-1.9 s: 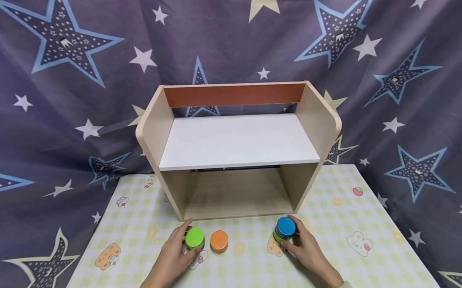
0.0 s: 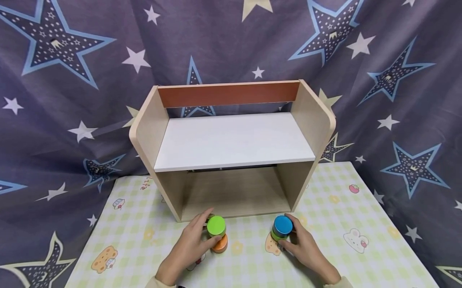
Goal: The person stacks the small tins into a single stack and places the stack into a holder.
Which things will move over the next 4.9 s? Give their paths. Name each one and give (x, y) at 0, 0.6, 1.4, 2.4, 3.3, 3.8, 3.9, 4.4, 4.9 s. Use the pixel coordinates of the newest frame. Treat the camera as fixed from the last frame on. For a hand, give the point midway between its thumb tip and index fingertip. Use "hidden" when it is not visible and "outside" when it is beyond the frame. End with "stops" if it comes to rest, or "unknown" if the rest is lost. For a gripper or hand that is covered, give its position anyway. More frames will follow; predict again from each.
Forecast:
green round tin: (217, 226) (228, 224) (241, 220) (261, 218) (278, 216) (283, 218) stops
left hand: (212, 221) (224, 219) (239, 214) (258, 212) (275, 211) (280, 212) (281, 212) (283, 214) (277, 213)

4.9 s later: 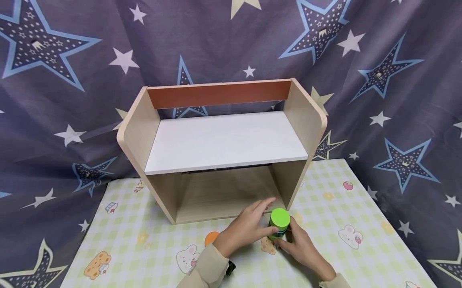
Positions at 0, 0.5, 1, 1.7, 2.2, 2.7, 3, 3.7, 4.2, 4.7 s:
left hand: (271, 212) (250, 213) (234, 219) (216, 225) (212, 230) (211, 234) (210, 236) (209, 236) (212, 234) (213, 232)

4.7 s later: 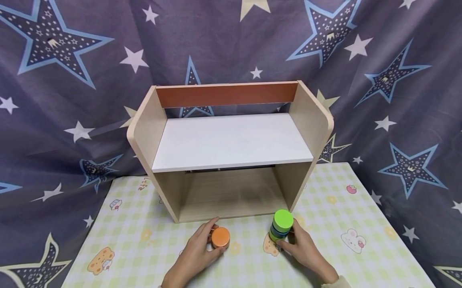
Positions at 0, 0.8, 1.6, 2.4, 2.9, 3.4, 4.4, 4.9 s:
orange round tin: (221, 238) (227, 230) (237, 223) (250, 214) (259, 212) (271, 210) (286, 213) (286, 213)
left hand: (217, 232) (223, 224) (233, 217) (246, 208) (255, 206) (267, 205) (282, 207) (283, 208)

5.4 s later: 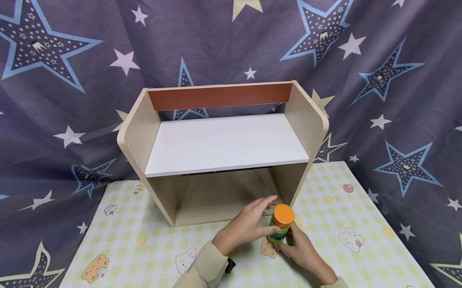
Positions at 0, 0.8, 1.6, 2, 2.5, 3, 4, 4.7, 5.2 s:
green round tin: (280, 227) (280, 227) (280, 227) (280, 227) (279, 227) (278, 227) (257, 228) (240, 231) (237, 230)
orange round tin: (283, 215) (283, 215) (283, 215) (283, 215) (283, 215) (282, 215) (262, 215) (243, 218) (241, 217)
blue round tin: (278, 234) (278, 234) (278, 234) (278, 234) (277, 233) (277, 233) (258, 235) (242, 238) (240, 237)
green round tin: (273, 239) (273, 239) (273, 239) (273, 239) (275, 239) (274, 240) (257, 241) (241, 245) (240, 244)
left hand: (273, 211) (264, 223) (263, 225) (265, 225) (267, 226) (267, 226) (250, 227) (235, 231) (232, 231)
right hand: (270, 229) (271, 230) (273, 231) (273, 230) (273, 228) (274, 228) (255, 228) (240, 231) (237, 230)

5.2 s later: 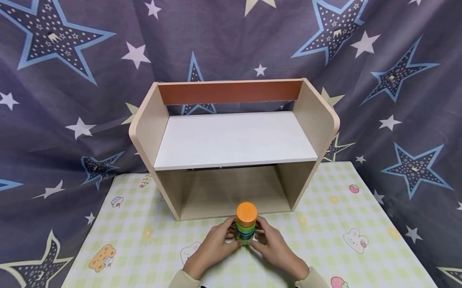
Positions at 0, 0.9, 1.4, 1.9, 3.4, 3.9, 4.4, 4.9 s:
green round tin: (246, 226) (247, 220) (247, 216) (247, 211) (248, 198) (247, 193) (249, 189) (248, 183)
orange round tin: (247, 214) (249, 206) (247, 201) (248, 196) (249, 180) (248, 175) (250, 170) (249, 164)
blue round tin: (245, 234) (246, 228) (246, 224) (246, 221) (248, 208) (247, 205) (249, 200) (248, 195)
green round tin: (245, 241) (246, 236) (246, 233) (246, 230) (248, 218) (247, 214) (249, 210) (248, 206)
left hand: (237, 228) (238, 222) (237, 218) (237, 214) (237, 205) (237, 202) (238, 198) (237, 193)
right hand: (242, 227) (245, 222) (245, 219) (245, 215) (248, 205) (248, 201) (249, 196) (249, 192)

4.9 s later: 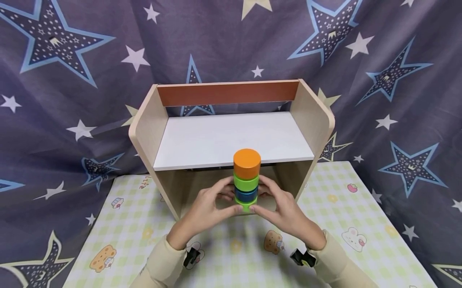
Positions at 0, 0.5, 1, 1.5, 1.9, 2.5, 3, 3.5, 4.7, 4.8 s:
green round tin: (246, 182) (245, 174) (245, 166) (245, 156) (243, 146) (242, 138) (240, 133) (239, 129) (234, 116) (234, 116)
orange round tin: (247, 163) (245, 153) (246, 144) (247, 133) (244, 122) (243, 114) (241, 110) (239, 107) (235, 94) (235, 94)
blue round tin: (246, 194) (245, 186) (244, 179) (245, 171) (243, 161) (242, 153) (240, 148) (239, 145) (234, 131) (234, 131)
green round tin: (246, 205) (245, 198) (244, 192) (244, 184) (243, 174) (242, 167) (240, 162) (239, 159) (235, 144) (235, 144)
left hand: (235, 192) (233, 185) (233, 178) (232, 169) (231, 161) (230, 153) (228, 149) (226, 146) (222, 143) (222, 143)
right hand: (247, 191) (245, 184) (246, 178) (247, 169) (246, 160) (244, 153) (242, 150) (240, 146) stops

